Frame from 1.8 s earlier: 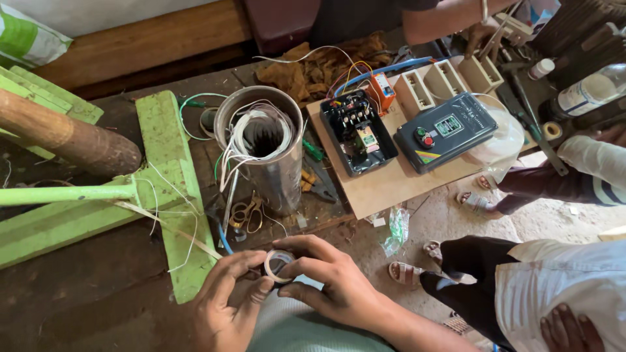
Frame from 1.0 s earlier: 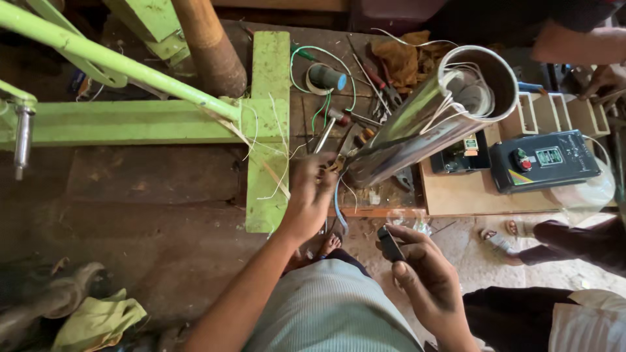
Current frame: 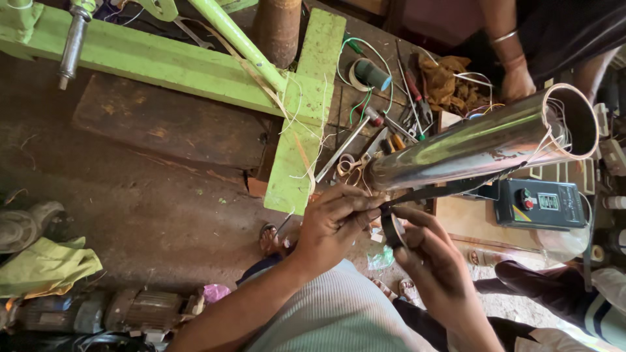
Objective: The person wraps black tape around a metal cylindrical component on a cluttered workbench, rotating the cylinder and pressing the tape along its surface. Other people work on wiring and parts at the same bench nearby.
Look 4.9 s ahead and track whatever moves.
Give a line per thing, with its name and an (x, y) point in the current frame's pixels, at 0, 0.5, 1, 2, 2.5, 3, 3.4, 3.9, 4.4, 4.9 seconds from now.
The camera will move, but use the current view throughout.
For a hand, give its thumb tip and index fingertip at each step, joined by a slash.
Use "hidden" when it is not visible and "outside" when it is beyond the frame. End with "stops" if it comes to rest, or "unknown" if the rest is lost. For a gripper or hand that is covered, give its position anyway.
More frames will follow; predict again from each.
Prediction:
roll of black tape: (393, 230) (381, 190) (380, 198) (389, 194) (377, 180) (382, 201) (392, 197) (390, 195) (389, 196) (414, 219)
blue cable with taped white leads: (389, 202) (400, 198) (404, 198) (411, 200) (404, 193) (413, 199) (408, 200) (411, 208) (419, 200) (415, 205)
left hand: (373, 212)/(380, 198) (382, 206)/(378, 200) (386, 220)/(380, 208) (394, 211)/(394, 209) (387, 208)/(383, 209) (379, 224)/(378, 210) (386, 213)/(383, 210) (393, 206)/(389, 218) (388, 216)/(381, 212) (392, 222)/(400, 202)
right hand: (396, 250)/(394, 238) (391, 220)/(410, 187) (404, 232)/(417, 201) (395, 222)/(410, 216) (412, 226)/(430, 225) (409, 239)/(421, 223) (391, 222)/(407, 217) (410, 226)/(424, 225) (416, 231)/(430, 220) (427, 234)/(445, 226)

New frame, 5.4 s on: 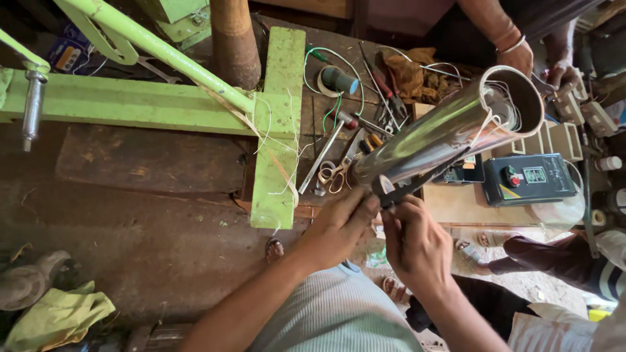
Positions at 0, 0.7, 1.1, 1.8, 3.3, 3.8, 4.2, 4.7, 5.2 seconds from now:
roll of black tape: (383, 187) (385, 177) (387, 181) (390, 163) (385, 149) (394, 149) (412, 178) (403, 154) (403, 140)
blue cable with taped white leads: (397, 196) (398, 187) (409, 183) (412, 167) (406, 164) (418, 158) (412, 166) (412, 162) (409, 158)
left hand: (375, 199)/(370, 212) (380, 189)/(385, 193) (394, 204)/(385, 193) (396, 183)/(384, 181) (401, 163)/(382, 178) (406, 174)/(396, 164) (409, 176)/(395, 169) (406, 161)/(396, 163) (409, 144)/(394, 150)
right hand: (388, 218)/(402, 216) (392, 210)/(406, 202) (424, 209)/(440, 198) (437, 189)/(450, 179) (404, 183)/(420, 177) (440, 178)/(452, 168) (425, 180)/(440, 168) (417, 174)/(431, 164) (412, 175)/(424, 163)

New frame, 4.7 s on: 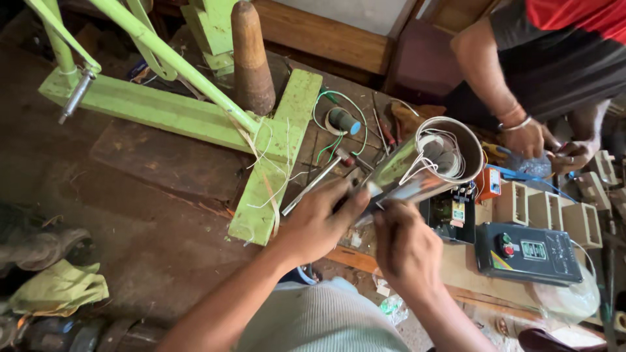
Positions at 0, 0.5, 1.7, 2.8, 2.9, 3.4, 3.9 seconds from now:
roll of black tape: (371, 193) (372, 180) (380, 185) (380, 167) (381, 183) hidden hidden
blue cable with taped white leads: (378, 202) (379, 199) (379, 196) (376, 182) (376, 191) (347, 186) (347, 183)
left hand: (368, 199)/(363, 200) (375, 184)/(365, 188) (384, 174)/(365, 185) (372, 189)/(377, 161) (370, 187)/(381, 163) (353, 174)/(358, 155) (354, 165)/(344, 183)
right hand: (383, 216)/(397, 208) (383, 218)/(395, 208) (385, 211)/(399, 200) (421, 193)/(425, 172) (411, 204)/(415, 186) (343, 221)/(358, 195) outside

